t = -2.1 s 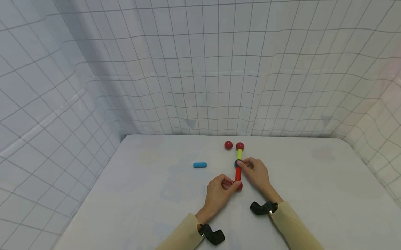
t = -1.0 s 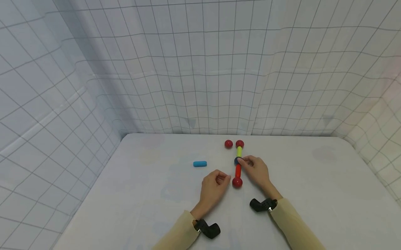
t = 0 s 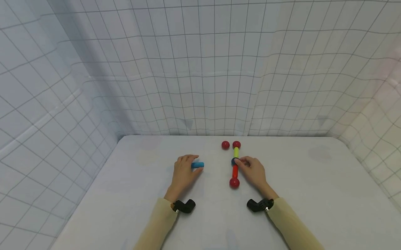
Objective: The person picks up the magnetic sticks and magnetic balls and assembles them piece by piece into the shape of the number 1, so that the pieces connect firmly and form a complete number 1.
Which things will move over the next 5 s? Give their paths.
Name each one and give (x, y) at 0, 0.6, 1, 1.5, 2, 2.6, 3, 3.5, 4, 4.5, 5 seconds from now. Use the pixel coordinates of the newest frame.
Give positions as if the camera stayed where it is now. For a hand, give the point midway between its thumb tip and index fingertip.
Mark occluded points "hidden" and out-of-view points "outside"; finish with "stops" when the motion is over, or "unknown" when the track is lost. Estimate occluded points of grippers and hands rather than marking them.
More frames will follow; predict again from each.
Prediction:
light blue magnetic stick: (197, 165) (198, 165) (197, 166) (200, 171) (206, 175) (216, 182) (220, 186) (222, 189) (225, 190) (227, 192) (228, 192)
left hand: (194, 162) (194, 165) (192, 167) (194, 172) (200, 177) (210, 184) (214, 187) (217, 189) (219, 190) (221, 192) (222, 193)

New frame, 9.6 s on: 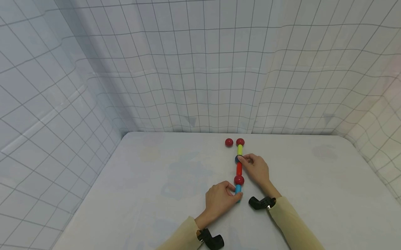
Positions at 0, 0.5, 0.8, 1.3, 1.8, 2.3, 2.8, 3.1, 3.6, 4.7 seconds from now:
left hand: (232, 191) (232, 191) (232, 192) (232, 192) (232, 191) (224, 177) (220, 151) (222, 144) (227, 143) (222, 144)

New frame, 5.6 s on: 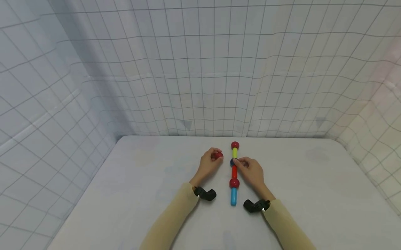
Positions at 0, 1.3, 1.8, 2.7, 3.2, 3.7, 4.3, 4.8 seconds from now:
red magnetic ball: (219, 156) (217, 177) (217, 176) (217, 178) (218, 184) (220, 190) (226, 199) (226, 201)
left hand: (215, 155) (213, 175) (212, 174) (211, 177) (213, 182) (215, 189) (220, 197) (222, 199)
right hand: (229, 161) (231, 166) (231, 179) (227, 194) (228, 194) (229, 192) stops

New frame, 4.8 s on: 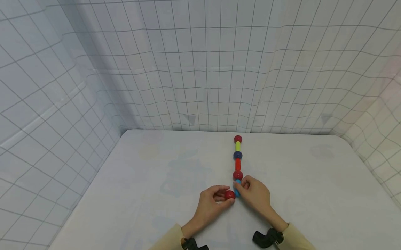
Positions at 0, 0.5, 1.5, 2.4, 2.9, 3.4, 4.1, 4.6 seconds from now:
red magnetic ball: (230, 196) (230, 198) (234, 201) (238, 200) stops
left hand: (225, 194) (227, 196) (230, 200) (233, 200) stops

